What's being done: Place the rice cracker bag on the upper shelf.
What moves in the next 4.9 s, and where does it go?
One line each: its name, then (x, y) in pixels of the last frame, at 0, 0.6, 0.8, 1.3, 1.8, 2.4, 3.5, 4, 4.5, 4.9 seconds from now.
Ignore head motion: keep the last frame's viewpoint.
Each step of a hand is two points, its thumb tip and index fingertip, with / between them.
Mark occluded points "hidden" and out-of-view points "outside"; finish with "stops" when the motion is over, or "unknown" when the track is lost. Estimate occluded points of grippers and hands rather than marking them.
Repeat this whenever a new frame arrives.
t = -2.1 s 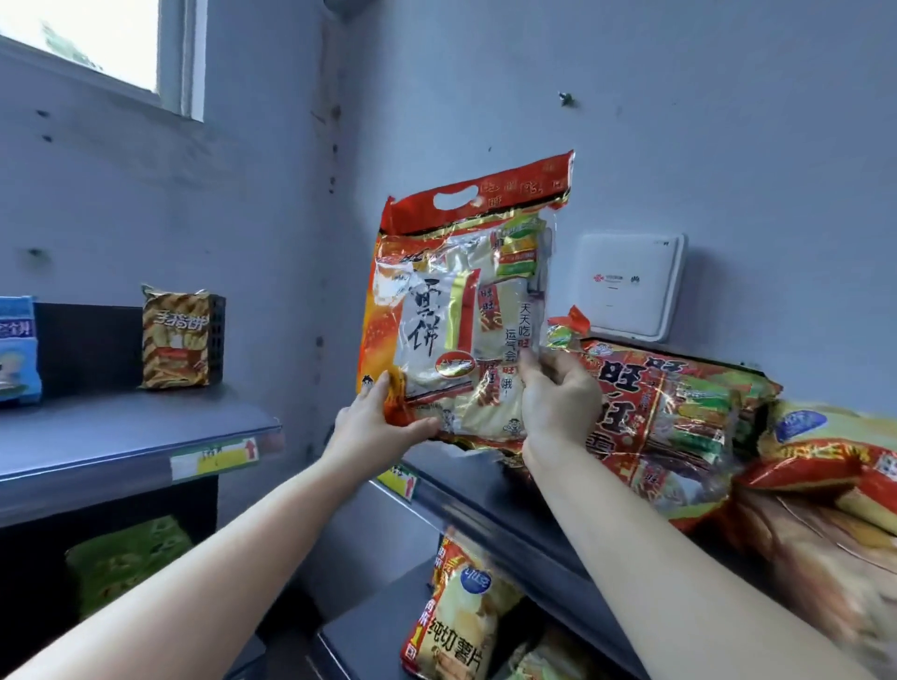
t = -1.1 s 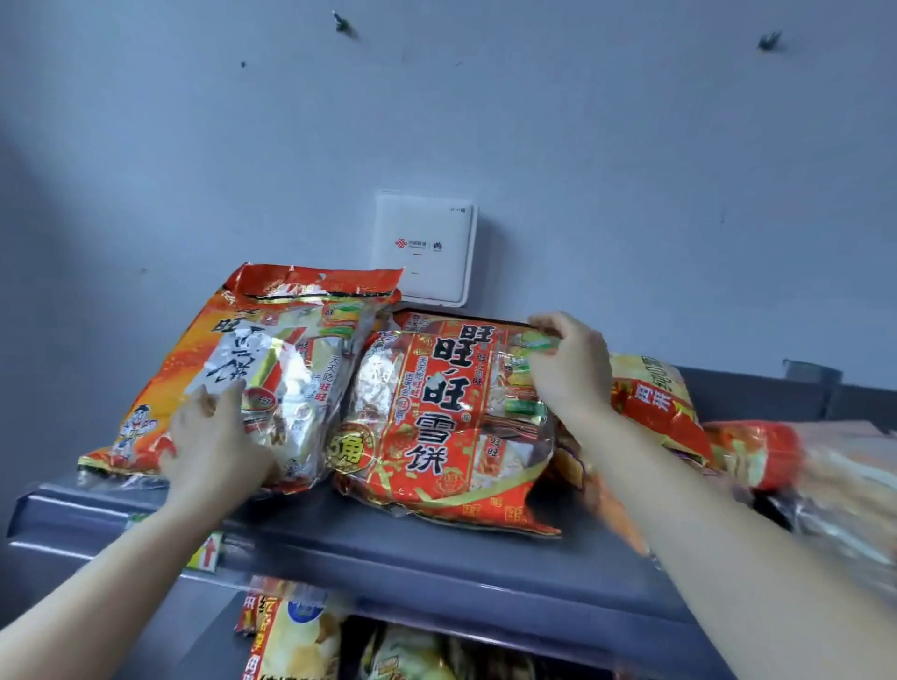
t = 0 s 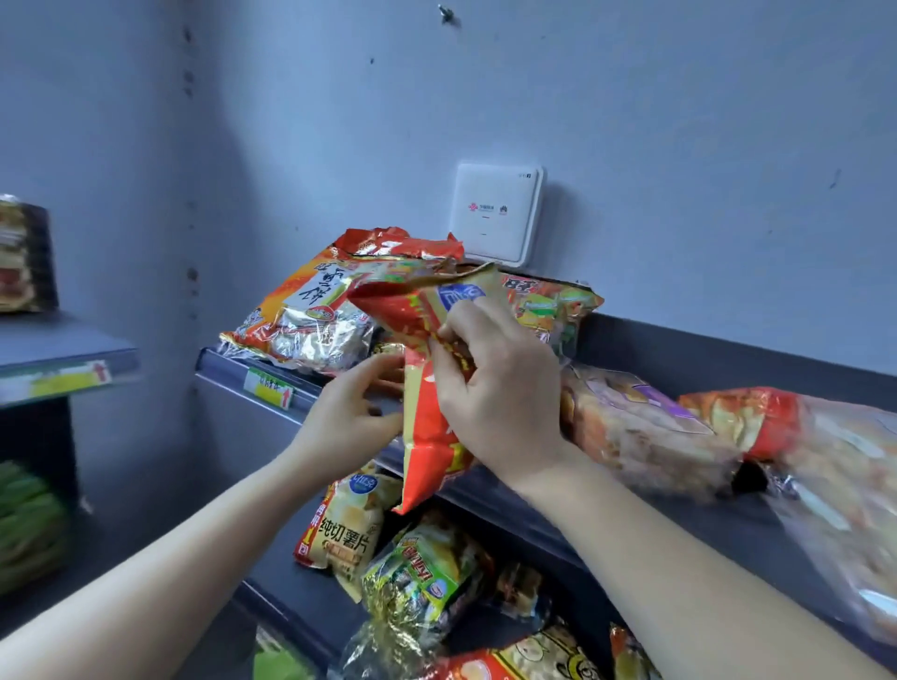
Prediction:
yellow potato chip bag: (432, 372) (297, 410) (219, 476) (244, 542) (275, 512) (297, 516) (286, 529) (286, 529) (286, 529) hidden
green and red pie bag with gold tied top: (421, 578) (421, 578) (421, 578) (421, 578) (421, 578) (437, 566) (440, 647) outside outside outside
left hand: (415, 416)/(424, 368) (305, 499)/(314, 425) (192, 553)/(234, 479) (214, 573)/(224, 540) (252, 544)/(252, 523) (273, 555)/(267, 506) (408, 646)/(411, 591) outside/(429, 664) outside outside
right hand: (440, 338)/(450, 341) (238, 413)/(268, 408) (226, 483)/(262, 468) (260, 580)/(283, 554) (274, 557)/(296, 537) (399, 595)/(397, 565) (496, 547)/(488, 563) (535, 672)/(567, 627) outside unknown

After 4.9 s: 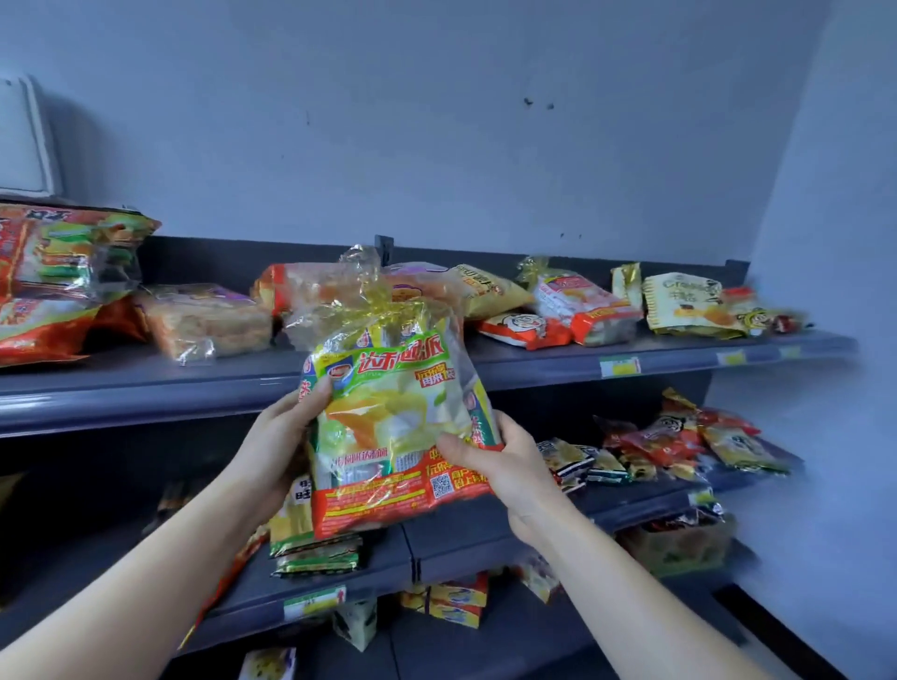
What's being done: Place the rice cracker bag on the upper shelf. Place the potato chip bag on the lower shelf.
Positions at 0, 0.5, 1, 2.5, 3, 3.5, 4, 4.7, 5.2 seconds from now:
green and red pie bag with gold tied top: (397, 421) (581, 352) (654, 298) (590, 301) (576, 307) (570, 308) (564, 305) (585, 300) (616, 302)
pink and red pie bag with gold tied top: (582, 306) (582, 306) (534, 300) hidden hidden hidden hidden hidden hidden
red biscuit pack: hidden hidden hidden hidden hidden (602, 277) (645, 218) (707, 210) (716, 242)
left hand: (333, 384)/(354, 390) (584, 372)/(554, 362) (594, 294)/(580, 287) (633, 261)/(583, 249) (604, 264)/(565, 248) (592, 266)/(567, 253) (589, 260)/(550, 255) (608, 274)/(569, 256) (638, 278)/(615, 270)
right hand: (433, 444)/(450, 417) (656, 377)/(638, 357) (699, 319)/(707, 308) (625, 301)/(614, 299) (594, 304)/(593, 311) (600, 289)/(598, 288) (659, 236)/(661, 233) (714, 236)/(729, 235) (735, 265)/(750, 263)

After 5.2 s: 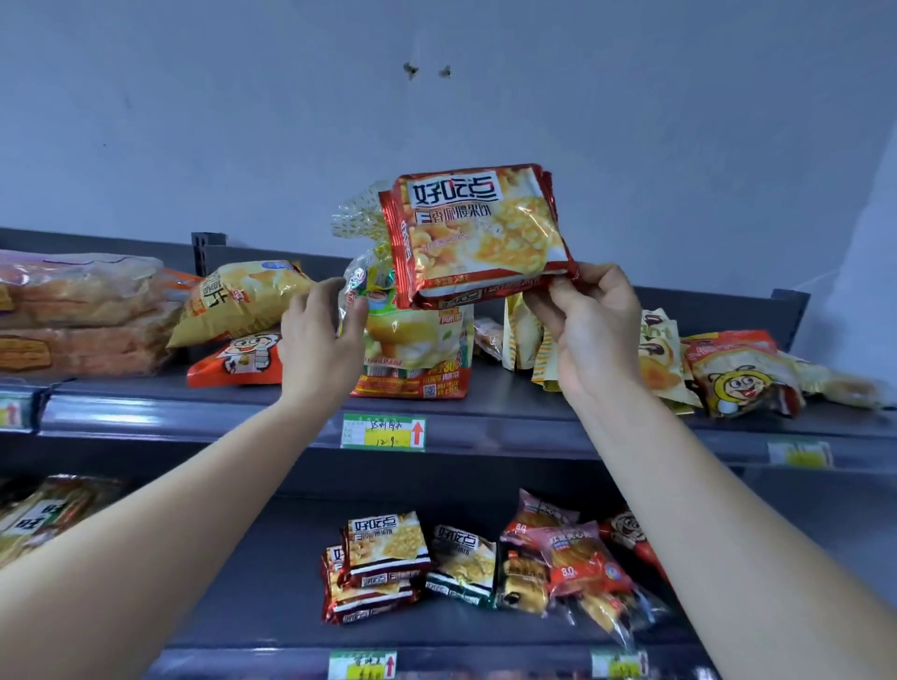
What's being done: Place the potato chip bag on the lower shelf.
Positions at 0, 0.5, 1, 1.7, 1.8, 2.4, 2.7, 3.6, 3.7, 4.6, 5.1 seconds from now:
red biscuit pack: (476, 234) (415, 404) (395, 541) (412, 528) (411, 529) (417, 521) stops
yellow and green senbei cracker pack: hidden (740, 596) (740, 596) (740, 596) (740, 596) (740, 596) (740, 596) (737, 608) (738, 607) (669, 572) (410, 568)
left hand: (359, 293)/(345, 279) (333, 412)/(354, 444) (342, 526)/(344, 554) (386, 549)/(383, 531) (386, 553)/(382, 531) (420, 528)/(414, 515) (518, 539)/(518, 536) (713, 620)/(702, 592) (711, 623)/(700, 597) (673, 621)/(644, 611) (395, 629)/(369, 621)
right hand: (550, 281)/(564, 277) (497, 442)/(507, 443) (456, 571)/(463, 571) (458, 542)/(452, 535) (461, 545)/(452, 537) (498, 549)/(496, 541) (602, 564)/(601, 557) (781, 635)/(794, 645) (770, 628)/(781, 638) (724, 636)/(714, 623) (466, 625)/(467, 600)

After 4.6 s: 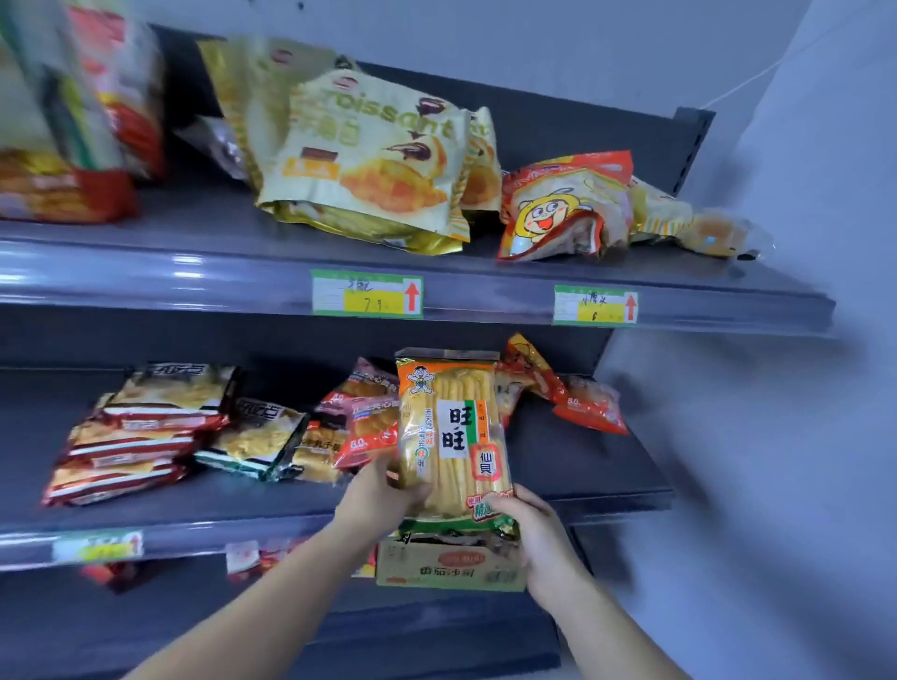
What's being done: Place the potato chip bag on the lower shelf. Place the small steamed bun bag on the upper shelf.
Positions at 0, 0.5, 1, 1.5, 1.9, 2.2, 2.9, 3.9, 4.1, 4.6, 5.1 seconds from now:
yellow and green senbei cracker pack: (453, 437) (76, 448) outside outside outside outside stops
small steamed bun bag with cartoon bee: hidden outside outside outside outside outside outside outside outside (116, 476) (420, 132)
left hand: (428, 489)/(406, 478) outside outside outside outside outside outside outside outside outside/(78, 413) (386, 133)/(378, 111)
right hand: (481, 500)/(477, 488) (130, 513)/(145, 484) outside outside outside outside outside outside outside (149, 542)/(210, 504) (501, 146)/(508, 185)

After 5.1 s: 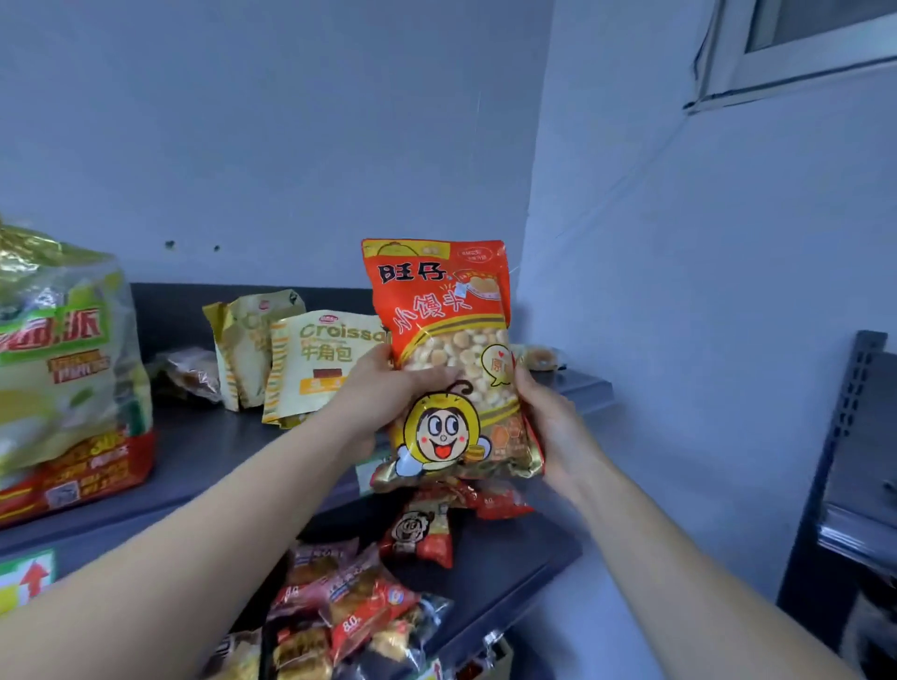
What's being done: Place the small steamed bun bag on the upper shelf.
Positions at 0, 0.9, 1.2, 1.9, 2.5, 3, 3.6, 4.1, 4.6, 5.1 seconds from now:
small steamed bun bag with cartoon bee: (448, 362) (457, 355) (468, 352) (476, 342) (479, 356) stops
pale yellow croissant bag: hidden (495, 334) (491, 332) (496, 250) (452, 244) (290, 299) (291, 358) (312, 344) (306, 344) (257, 355)
bread in clear wrapper: (189, 374) (189, 374) (189, 374) (189, 374) (189, 374) (189, 374) (184, 368) (180, 363) (161, 328) (214, 231)
left hand: (459, 374)/(432, 358) (455, 318)/(427, 300) (500, 345)/(431, 313) (494, 339)/(444, 301) (465, 325)/(405, 267) (328, 349)/(283, 314) (204, 385)/(198, 323) (207, 386)/(217, 395) (184, 336)/(169, 345) (201, 234)/(220, 240)
right hand: (506, 367)/(486, 375) (496, 355)/(486, 344) (496, 346)/(489, 348) (510, 252)/(519, 260) (477, 241)/(492, 255) (329, 272)/(343, 278) (343, 317)/(348, 313) (367, 294)/(380, 303) (362, 299)/(375, 309) (323, 306)/(339, 316)

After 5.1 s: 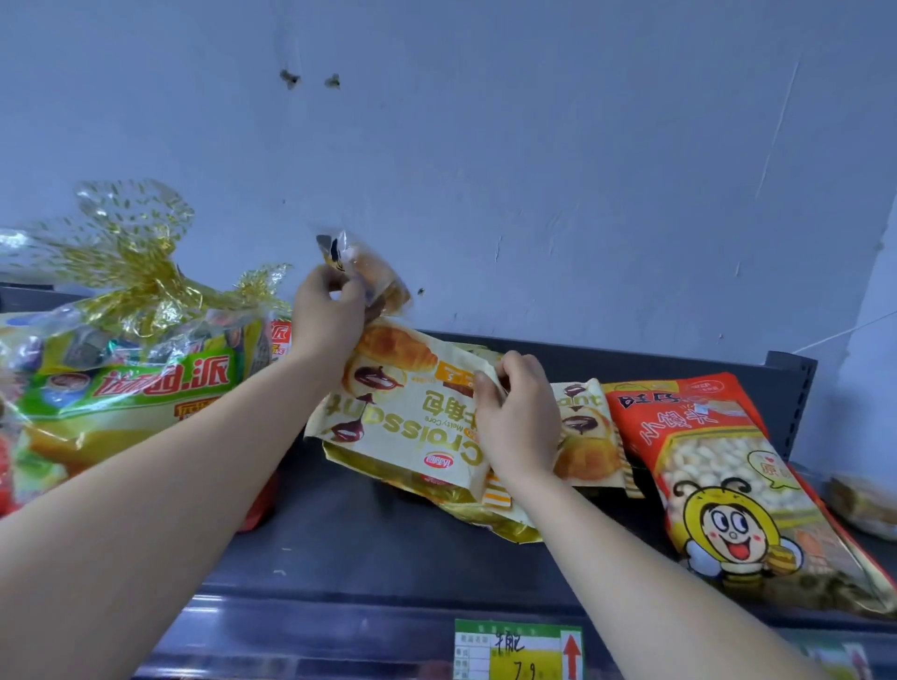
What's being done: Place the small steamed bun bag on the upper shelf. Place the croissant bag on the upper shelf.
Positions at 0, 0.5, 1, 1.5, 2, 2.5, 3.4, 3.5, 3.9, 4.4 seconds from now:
pale yellow croissant bag: (409, 414) (380, 449) (354, 427) stops
bread in clear wrapper: (367, 278) (406, 308) (426, 377) (484, 519) outside outside outside outside outside outside
left hand: (354, 281)/(367, 287) (356, 301)/(361, 306) (348, 322)/(347, 345) (401, 470)/(366, 498) outside outside (445, 665)/(429, 664) (446, 666)/(423, 672) (455, 679)/(426, 665) outside
right hand: (482, 370)/(496, 387) (416, 389)/(463, 362) (484, 367)/(483, 397) (577, 455)/(573, 522) outside outside outside outside outside outside

